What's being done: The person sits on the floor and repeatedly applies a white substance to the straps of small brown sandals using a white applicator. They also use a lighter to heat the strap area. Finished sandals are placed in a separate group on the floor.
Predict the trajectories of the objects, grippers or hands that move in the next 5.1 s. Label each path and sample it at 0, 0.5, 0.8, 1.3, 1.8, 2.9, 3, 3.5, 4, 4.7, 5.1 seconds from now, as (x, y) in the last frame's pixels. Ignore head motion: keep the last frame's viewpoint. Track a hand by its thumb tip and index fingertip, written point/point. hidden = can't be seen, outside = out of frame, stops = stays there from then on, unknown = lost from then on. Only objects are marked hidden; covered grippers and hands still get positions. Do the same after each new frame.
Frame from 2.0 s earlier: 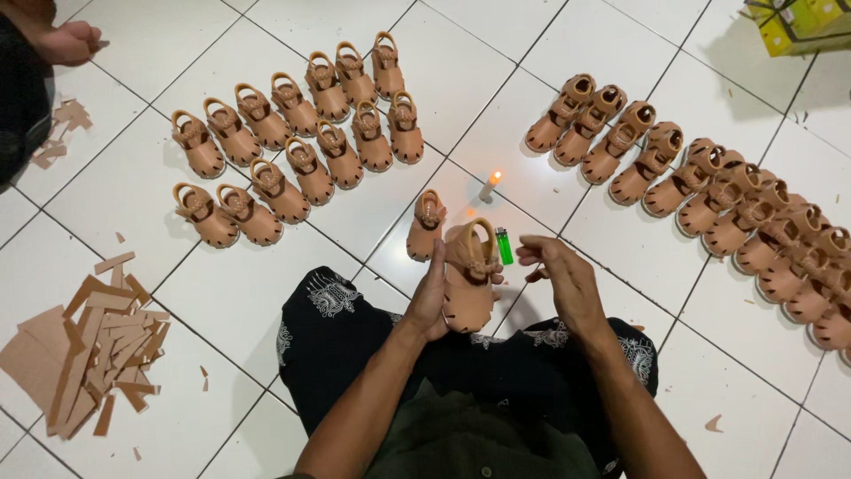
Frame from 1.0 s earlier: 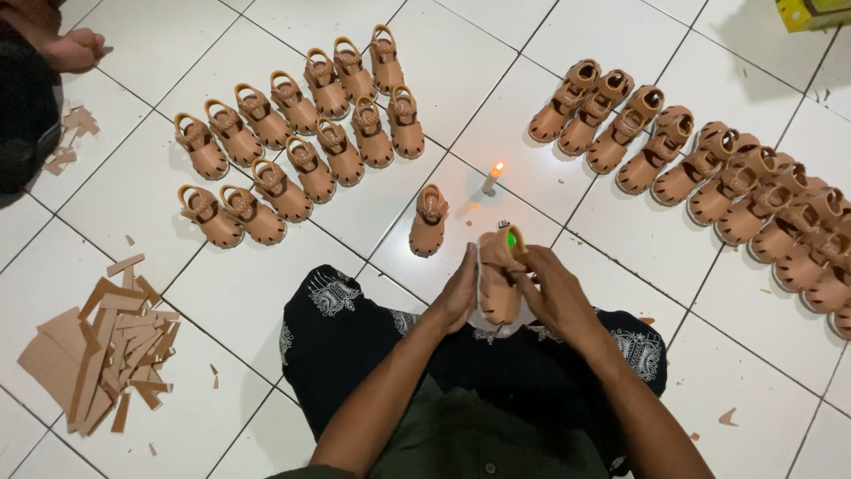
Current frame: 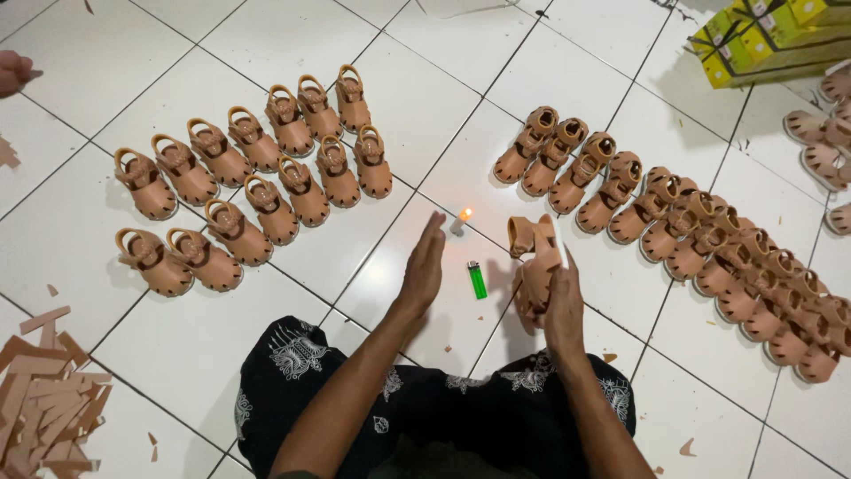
small brown sandal: (537, 259) (480, 190) (465, 185) (460, 184) (451, 188) (462, 179) (466, 179) (460, 177) (454, 177) (463, 326) (478, 360)
left hand: (441, 233)/(443, 214) (424, 205)/(427, 184) (428, 205)/(433, 184) (426, 202)/(434, 183) (425, 204)/(433, 184) (419, 203)/(425, 184) (418, 204)/(425, 185) (417, 203)/(425, 185) (418, 203)/(425, 185) (486, 336)/(481, 300) (490, 347)/(494, 316)
right hand: (560, 267)/(561, 246) (505, 204)/(514, 181) (489, 206)/(503, 183) (492, 204)/(504, 180) (484, 206)/(499, 185) (488, 217)/(496, 171) (491, 216)/(500, 170) (488, 214)/(493, 169) (487, 214)/(488, 168) (487, 303)/(481, 312) (506, 317)/(496, 329)

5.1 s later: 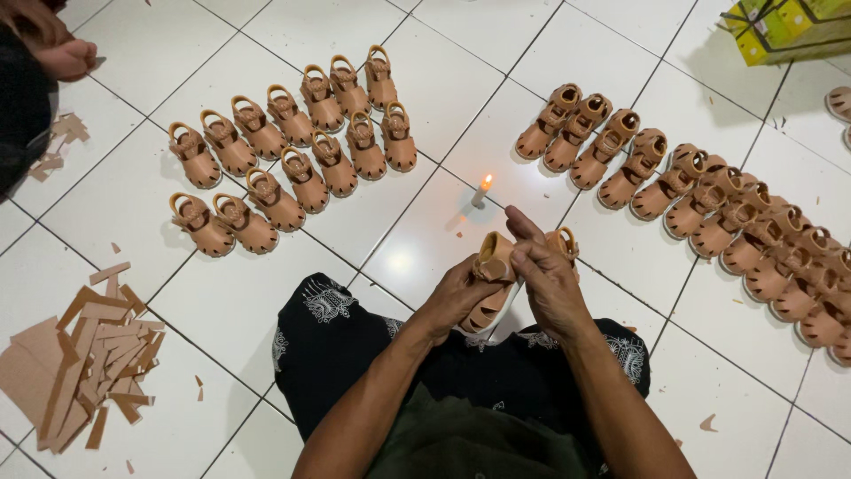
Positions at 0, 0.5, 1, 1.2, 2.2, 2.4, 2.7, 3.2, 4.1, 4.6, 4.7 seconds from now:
small brown sandal: (489, 282) (480, 273) (491, 279) (495, 280) (497, 276) (491, 274) (492, 276) (442, 270) (475, 277) (430, 256) (437, 251)
left hand: (502, 283)/(507, 262) (473, 271)/(483, 245) (486, 304)/(485, 251) (488, 302)/(490, 252) (491, 284)/(496, 245) (486, 284)/(489, 250) (485, 278)/(490, 247) (410, 239)/(467, 245) (468, 268)/(473, 243) (409, 238)/(445, 242) (417, 239)/(449, 240)
right hand: (516, 253)/(507, 265) (523, 277)/(514, 254) (503, 286)/(504, 259) (499, 273)/(504, 264) (500, 272)/(510, 275) (494, 274)/(500, 273) (493, 268)/(506, 276) (490, 291)/(480, 261) (487, 263)/(487, 264) (546, 248)/(582, 252) (537, 263)/(578, 253)

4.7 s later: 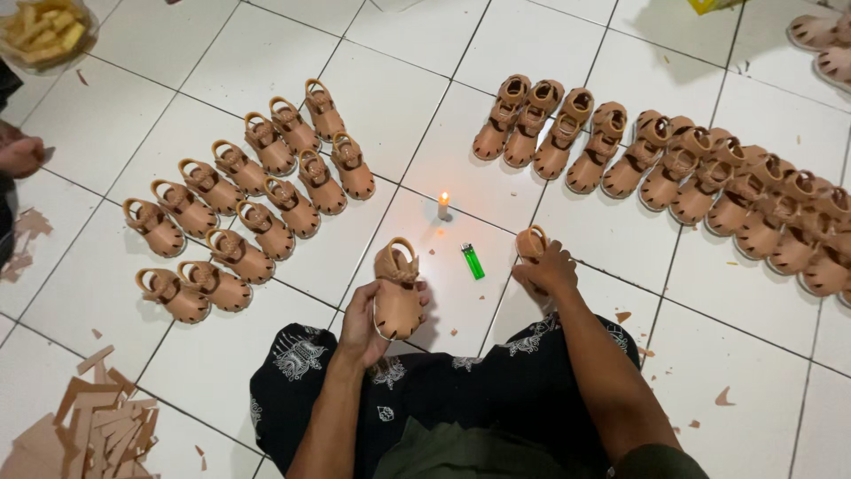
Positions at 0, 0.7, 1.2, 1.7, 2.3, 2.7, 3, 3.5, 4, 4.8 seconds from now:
small brown sandal: (535, 255) (461, 295) (443, 284) (432, 293) (648, 308) (820, 386) (820, 389) (833, 394) stops
small brown sandal: (398, 290) (401, 316) (412, 296) (392, 318) (540, 281) (821, 336) (837, 344) outside stops
bunch of tiny brown scraps: (652, 418) (652, 418) (652, 418) (652, 418) (652, 418) (652, 418) (652, 418) (652, 418) (656, 405) outside
left hand: (374, 283)/(409, 275) (364, 283)/(402, 286) (363, 273)/(397, 267) (369, 290)/(399, 275) (579, 202)/(588, 238) (638, 373)/(647, 341) (623, 353)/(633, 332) (653, 371)/(656, 358) (650, 328)/(640, 298) (415, 375)/(410, 371)
right hand: (515, 270)/(555, 251) (487, 316)/(459, 267) (450, 313)/(419, 264) (428, 335)/(399, 284) (631, 330)/(645, 319) (850, 367)/outside outside (717, 379)/(737, 362) (621, 300)/(648, 288) (626, 473)/(655, 456)

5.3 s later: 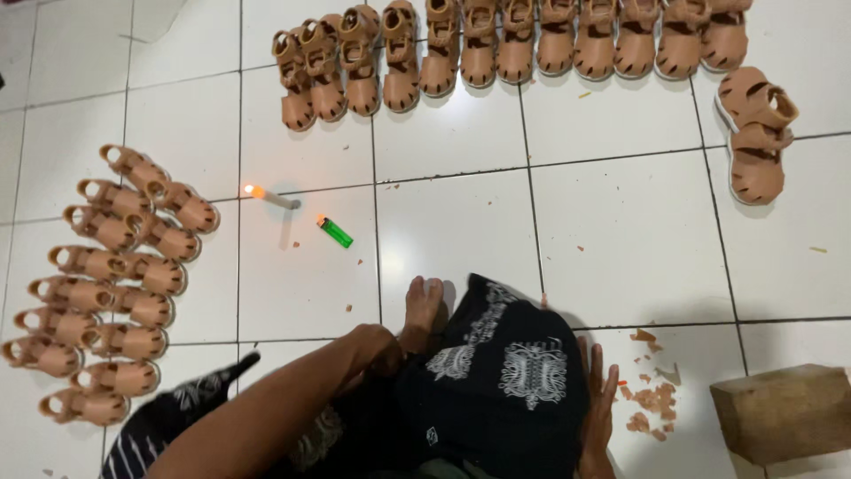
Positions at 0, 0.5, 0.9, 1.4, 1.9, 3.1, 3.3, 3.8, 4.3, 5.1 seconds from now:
small brown sandal: (186, 208) (186, 208) (186, 208) (186, 208) (186, 208) (188, 202) (147, 215) (282, 269) (278, 268) (338, 296)
small brown sandal: (136, 170) (136, 170) (136, 170) (136, 170) (136, 170) (123, 180) (87, 192) (247, 260) stops
left hand: (445, 277)/(426, 261) (392, 400)/(384, 397) (239, 349)/(238, 358) (182, 353)/(198, 347) (156, 200)/(115, 173) (161, 180)/(159, 184) (126, 216)/(112, 204) (259, 281)/(251, 269) (184, 350)/(190, 334) (263, 315)/(271, 301)
right hand: (570, 381)/(572, 345) (582, 361)/(595, 346) (529, 308)/(536, 294) (437, 315)/(453, 295) (404, 252)/(409, 222) (371, 247)/(383, 213) (370, 253)/(381, 217) (349, 296)/(370, 268) (268, 287)/(306, 261) (336, 319)/(354, 292)

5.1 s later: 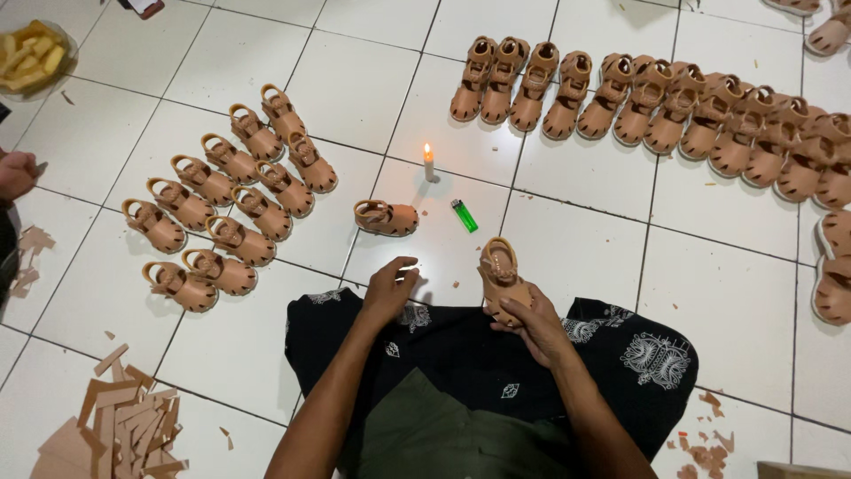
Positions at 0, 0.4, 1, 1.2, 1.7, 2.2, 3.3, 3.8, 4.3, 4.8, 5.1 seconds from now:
small brown sandal: (504, 281) (451, 277) (393, 263) stops
lit white candle: (429, 165) (429, 165) (429, 165) (433, 167) (498, 223) (525, 225) (537, 213) (535, 214) (534, 214) (534, 216) (533, 208)
green lighter: (464, 216) (464, 216) (475, 220) (508, 243) (566, 238) (562, 244) (569, 239) stops
left hand: (419, 273)/(418, 264) (445, 272)/(433, 260) (433, 188)/(419, 176) (441, 172)/(432, 161) (501, 241)/(489, 249) (536, 236)/(538, 248) (488, 290)/(460, 234) stops
right hand: (503, 300)/(505, 283) (445, 306)/(454, 278) (473, 228)/(483, 222) (507, 252)/(512, 251) (562, 247)/(562, 247) (557, 250)/(572, 241) (541, 223)/(549, 222) (537, 223)/(546, 220) (537, 224)/(548, 224) (536, 225)/(547, 223) (537, 219)/(547, 214)

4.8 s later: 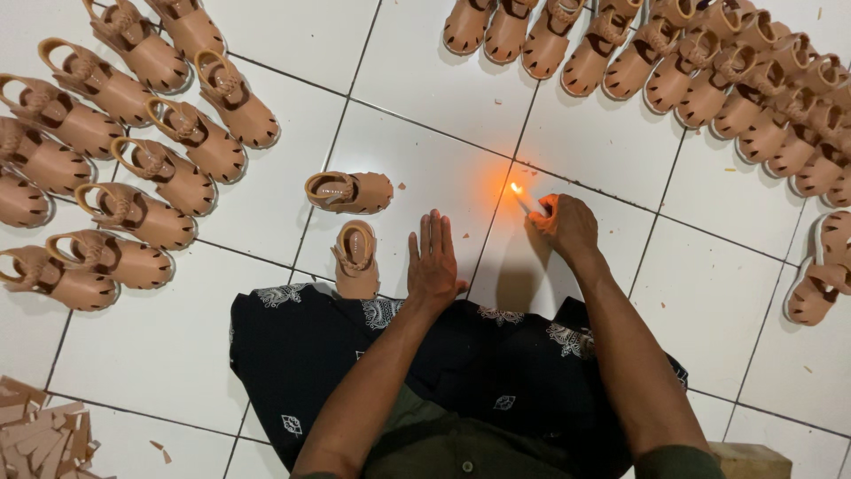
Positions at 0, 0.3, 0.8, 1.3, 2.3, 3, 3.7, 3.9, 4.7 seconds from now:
small brown sandal: (356, 259) (356, 259) (356, 259) (356, 259) (356, 259) (356, 259) (356, 259) (356, 259) (480, 300)
lit white candle: (531, 204) (533, 198) (537, 184) (535, 187) (545, 184) (533, 189) stops
left hand: (469, 286)/(441, 218) (470, 286)/(442, 218) (470, 287)/(442, 219) (468, 287)/(442, 220) (468, 287)/(442, 220) (467, 287)/(441, 219) (472, 278)/(455, 223) (506, 325)/(514, 282) (467, 316)/(447, 264)
right hand: (532, 215)/(543, 211) (535, 212)/(547, 204) (530, 191)/(534, 181) (524, 192)/(532, 184) (527, 189)/(536, 184) (516, 192)/(526, 187) (526, 230)/(531, 216) (511, 255)/(502, 222) (485, 353)/(532, 299)

